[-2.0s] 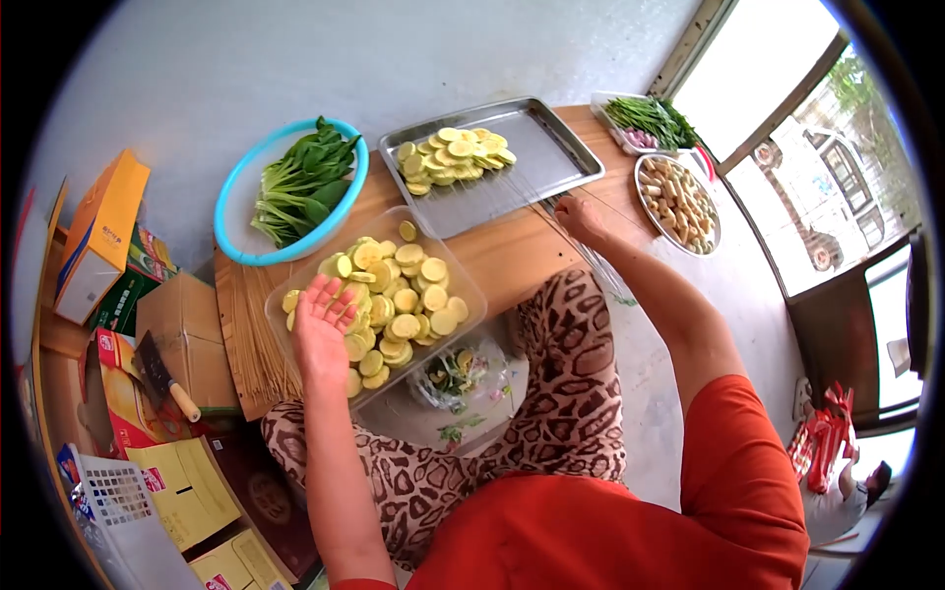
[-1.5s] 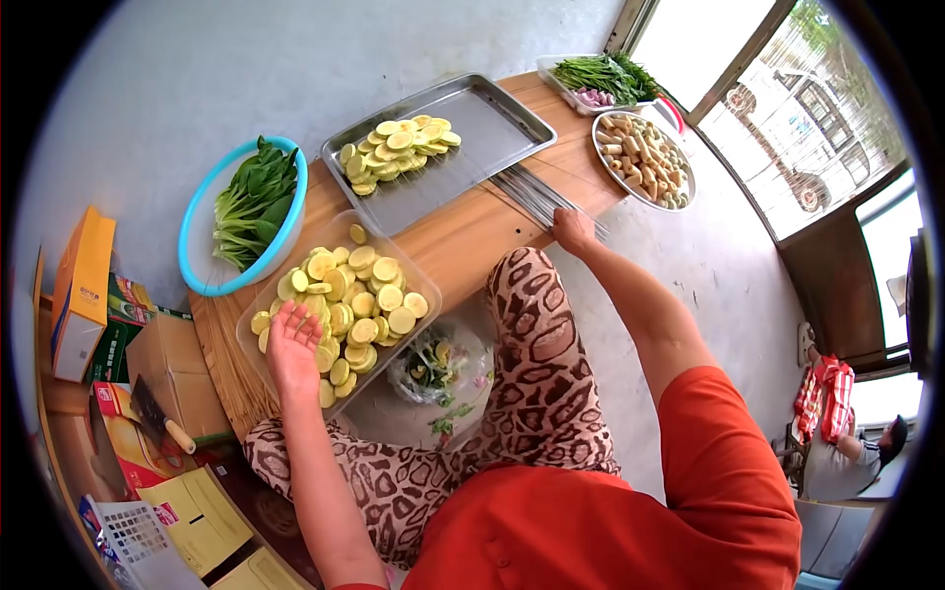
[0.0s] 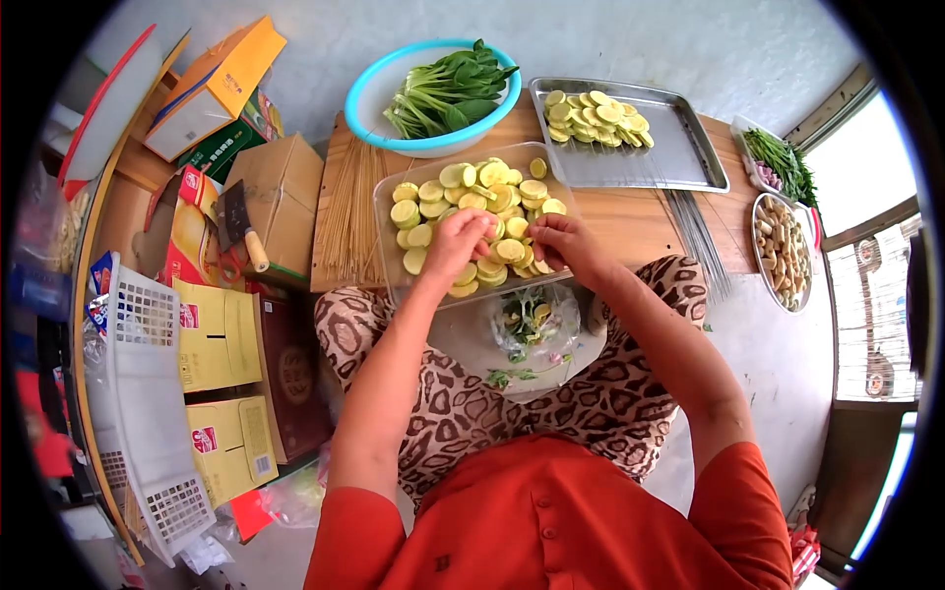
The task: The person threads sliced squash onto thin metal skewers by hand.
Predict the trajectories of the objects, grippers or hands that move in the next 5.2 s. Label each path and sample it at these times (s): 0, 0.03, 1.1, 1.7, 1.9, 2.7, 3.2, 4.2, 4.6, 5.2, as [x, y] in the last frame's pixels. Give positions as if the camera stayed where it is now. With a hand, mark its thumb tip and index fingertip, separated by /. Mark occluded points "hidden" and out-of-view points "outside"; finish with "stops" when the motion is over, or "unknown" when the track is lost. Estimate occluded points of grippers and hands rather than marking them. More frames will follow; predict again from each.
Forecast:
thin metal skewer: [543, 245] [548, 245] [576, 267] [574, 278] [574, 279] [533, 295] [533, 295] [532, 292] [534, 289] [533, 280]
pale yellow squash slice: hidden hidden hidden [479, 217] [488, 184] [456, 199] [458, 201] [467, 208] [482, 212] [478, 203]
left hand: [489, 221]/[498, 226] [478, 219]/[487, 223] [425, 205]/[425, 206] [490, 228]/[468, 216] [484, 181]/[485, 174] [432, 186]/[472, 195] [433, 188]/[474, 194] [447, 193]/[484, 201] [460, 199]/[498, 208] [457, 192]/[495, 197]
right hand: [532, 230]/[530, 240] [537, 227]/[534, 236] [563, 204]/[555, 212] [565, 214]/[555, 221] [560, 221]/[548, 229] [509, 257]/[497, 267] [510, 260]/[503, 272] [507, 259]/[498, 271] [507, 246]/[501, 260] [509, 237]/[502, 249]

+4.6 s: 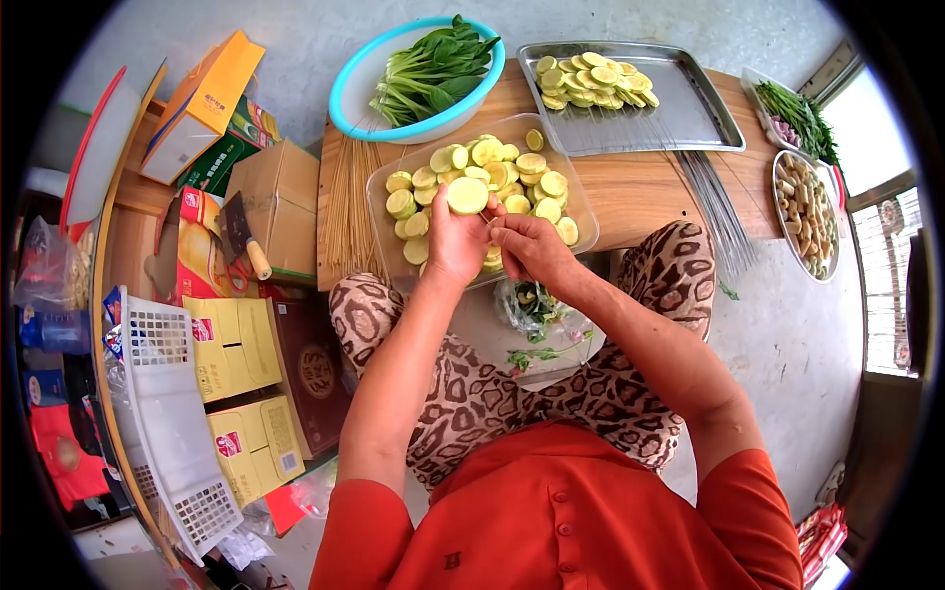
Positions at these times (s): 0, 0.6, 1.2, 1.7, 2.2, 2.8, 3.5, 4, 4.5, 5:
thin metal skewer: [530, 274] [528, 264] [547, 254] [569, 249] [566, 254] [563, 259] [549, 270] [550, 281] stops
pale yellow squash slice: [468, 196] [460, 188] [507, 168] [544, 157] [539, 167] [534, 177] [509, 196] [502, 217] [502, 223] [501, 226]
squash slice with orange center: hidden hidden hidden hidden [470, 215] [470, 177] [445, 180] [437, 178] stops
left hand: [444, 185]/[485, 190] [436, 180]/[477, 180] [440, 176]/[466, 175] [471, 217]/[465, 211] [489, 218]/[467, 207] [480, 192]/[460, 169] [455, 194]/[442, 174] [444, 194]/[428, 169] stops
right hand: [496, 231]/[492, 246] [498, 221]/[492, 235] [526, 195]/[513, 205] [556, 187]/[543, 196] unknown

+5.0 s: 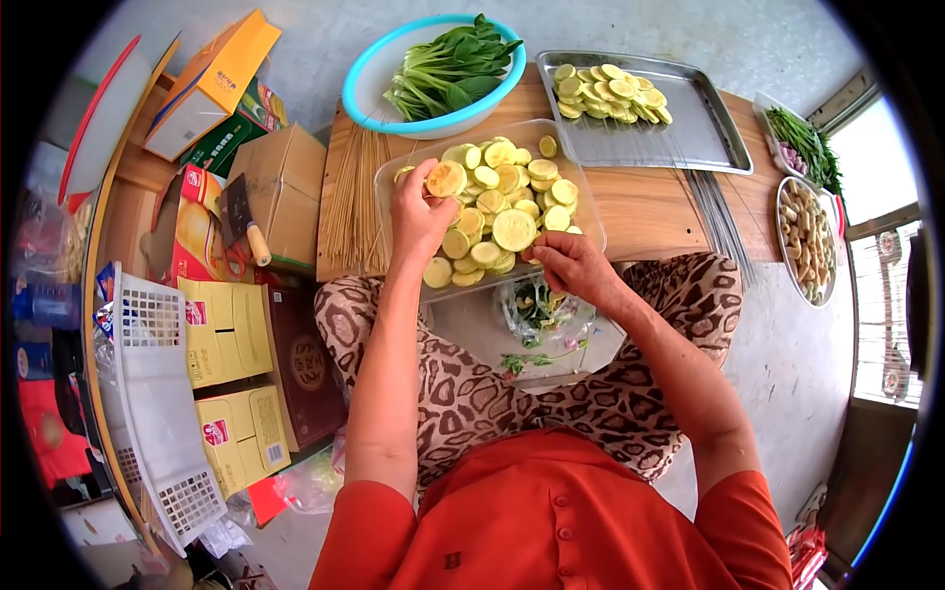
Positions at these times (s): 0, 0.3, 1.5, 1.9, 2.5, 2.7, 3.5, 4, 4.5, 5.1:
thin metal skewer: [560, 292] [561, 293] [547, 282] [545, 286] [544, 289] [543, 290] [528, 277] [516, 267] [514, 263] [515, 253]
pale yellow squash slice: [514, 230] [515, 234] [491, 231] [488, 235] [488, 240] [488, 241] [480, 228] [473, 219] [472, 215] [474, 207]
squash slice with orange center: [444, 178] [449, 182] [441, 187] [419, 188] [423, 187] [428, 187] [454, 190] [441, 184] [444, 185] [443, 172]
left hand: [452, 198]/[437, 164] [453, 200]/[441, 165] [411, 176]/[449, 160] [396, 181]/[426, 163] [398, 182]/[427, 166] [401, 180]/[430, 165] [429, 180]/[460, 170] [418, 175]/[450, 159] [420, 178]/[452, 161] [454, 172]/[457, 163]
right hand: [537, 249]/[531, 263] [536, 255]/[532, 266] [516, 251]/[506, 263] [515, 257]/[509, 268] unknown

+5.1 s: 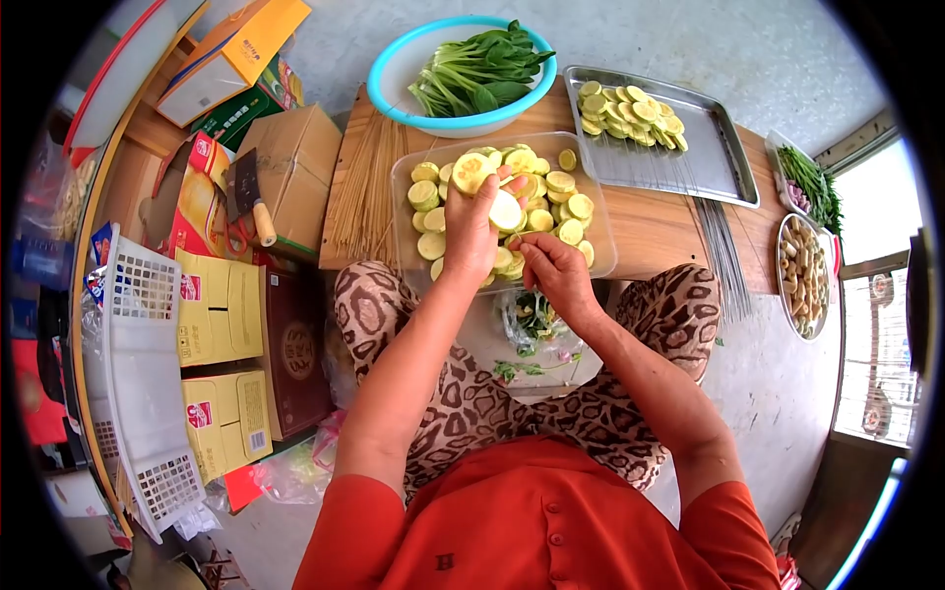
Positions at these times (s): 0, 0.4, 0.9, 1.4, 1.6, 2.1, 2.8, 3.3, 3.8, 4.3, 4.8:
thin metal skewer: [533, 261] [532, 261] [527, 263] [520, 258] [539, 259] [638, 181] [636, 143] stops
pale yellow squash slice: [503, 211] [501, 211] [499, 215] [468, 197] [487, 194] [605, 124] [620, 99] stops
squash slice with orange center: [474, 173] [473, 172] [471, 177] [438, 167] [457, 168] [585, 101] [613, 87] stops
thin metal skewer: hidden hidden hidden hidden hidden hidden hidden hidden [720, 256] [736, 277] [717, 257]
left hand: [487, 174]/[488, 165] [477, 173]/[495, 165] [471, 177]/[494, 170] [427, 161]/[456, 152] [432, 163]/[471, 157] [460, 171]/[480, 168] [480, 166]/[497, 162] [493, 178]/[511, 177] [507, 190]/[521, 193] [509, 191]/[526, 195] [493, 181]/[511, 182]
right hand: [524, 249]/[515, 253] [522, 249]/[513, 255] [515, 248]/[506, 256] [525, 259]/[519, 263] [545, 257]/[539, 260] [644, 176]/[634, 183] [631, 124]/[626, 129] [711, 208]/[709, 212] [719, 268]/[722, 270] [731, 273]/[729, 273] [703, 262]/[700, 262]

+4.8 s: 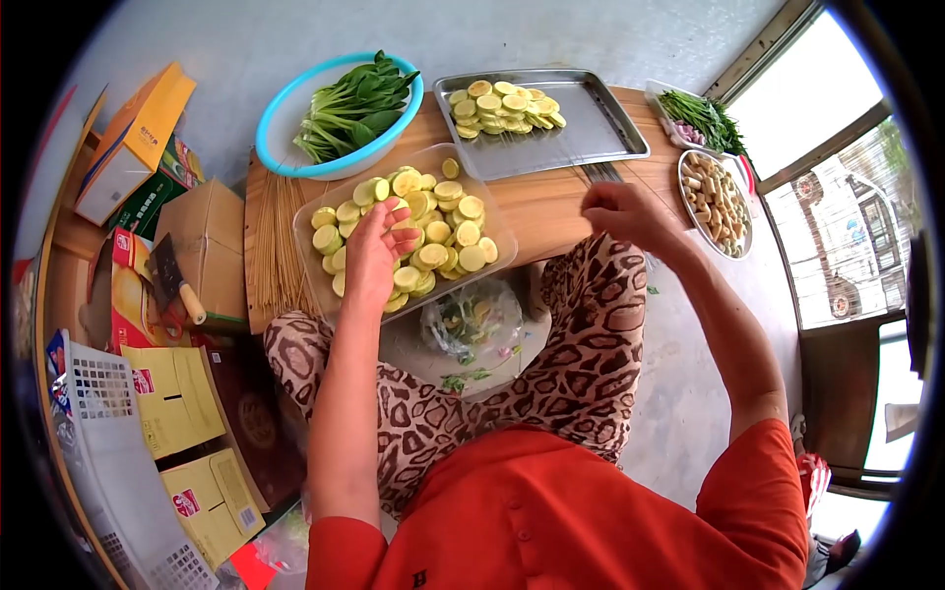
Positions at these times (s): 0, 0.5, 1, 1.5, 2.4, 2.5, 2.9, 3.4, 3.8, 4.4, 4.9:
thin metal skewer: [602, 209] [466, 267] [495, 277] [494, 280] [497, 284] [495, 286] [476, 298] [472, 298] [471, 299] [473, 298] [491, 287]
yellow-green squash slice: hidden [432, 234] [435, 253] [421, 233] [418, 228] [402, 215] [382, 210] [376, 216] [375, 215] [368, 214] [360, 215]
left hand: [376, 207]/[394, 204] [394, 221]/[410, 221] [431, 266]/[428, 240] [426, 254]/[420, 221] [412, 231]/[410, 215] [393, 219]/[395, 212] [356, 206]/[374, 208] [349, 212]/[381, 207] [349, 212]/[371, 206] [347, 211]/[359, 203] [337, 213]/[350, 206]
right hand: [590, 218]/[588, 219] [449, 265]/[447, 270] [475, 229]/[469, 238] [474, 235]/[469, 243] [473, 243]/[469, 251] [472, 246]/[466, 254] [454, 262]/[445, 273] [449, 272]/[442, 282] [447, 271]/[438, 282] [448, 267]/[438, 278] [485, 209]/[475, 214]

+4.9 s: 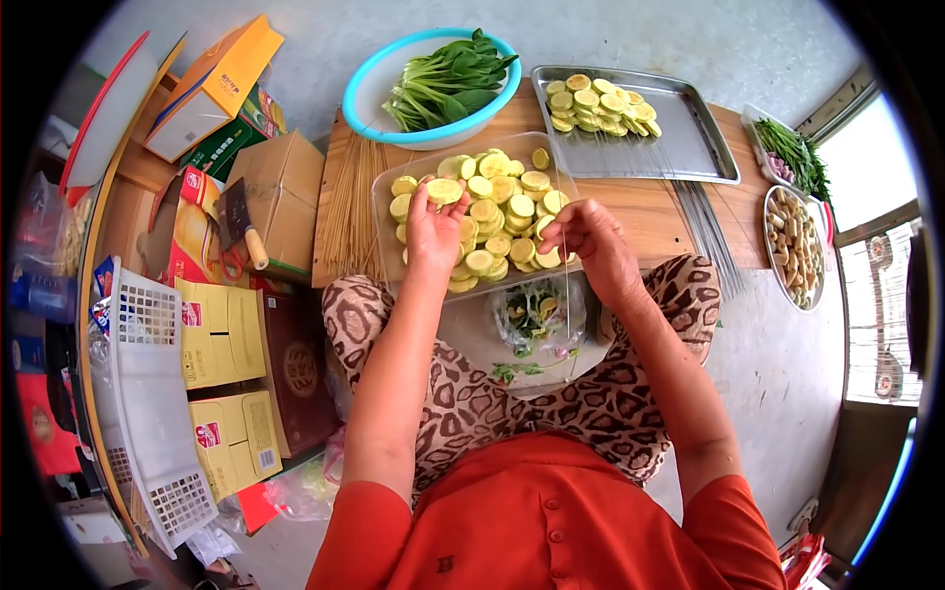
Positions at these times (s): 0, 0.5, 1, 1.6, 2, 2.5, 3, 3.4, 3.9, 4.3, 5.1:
thin metal skewer: [565, 291] [548, 291] [545, 291] [544, 291] [538, 286] [530, 286] [529, 288] [534, 290] [586, 267] [602, 262] [605, 272]
yellow-green squash slice: [443, 190] [439, 190] [439, 189] [441, 190] [457, 192] [477, 201] [489, 205] [498, 205] [573, 167] [593, 162] [594, 174]
left hand: [419, 184]/[434, 180] [415, 184]/[429, 178] [415, 183]/[430, 177] [417, 183]/[431, 177] [429, 187]/[445, 179] [451, 191]/[466, 182] [466, 191]/[496, 177] [471, 191]/[506, 177] [514, 232]/[513, 222] [525, 225]/[531, 204] [504, 224]/[498, 210]
right hand: [574, 210]/[562, 212] [532, 260]/[516, 247] [528, 267]/[512, 257] [529, 265]/[511, 257] [524, 261]/[508, 252] [518, 251]/[503, 243] [515, 243]/[504, 241] [525, 240]/[514, 242] [583, 210]/[572, 209] [603, 206]/[590, 206] [602, 216]/[590, 218]

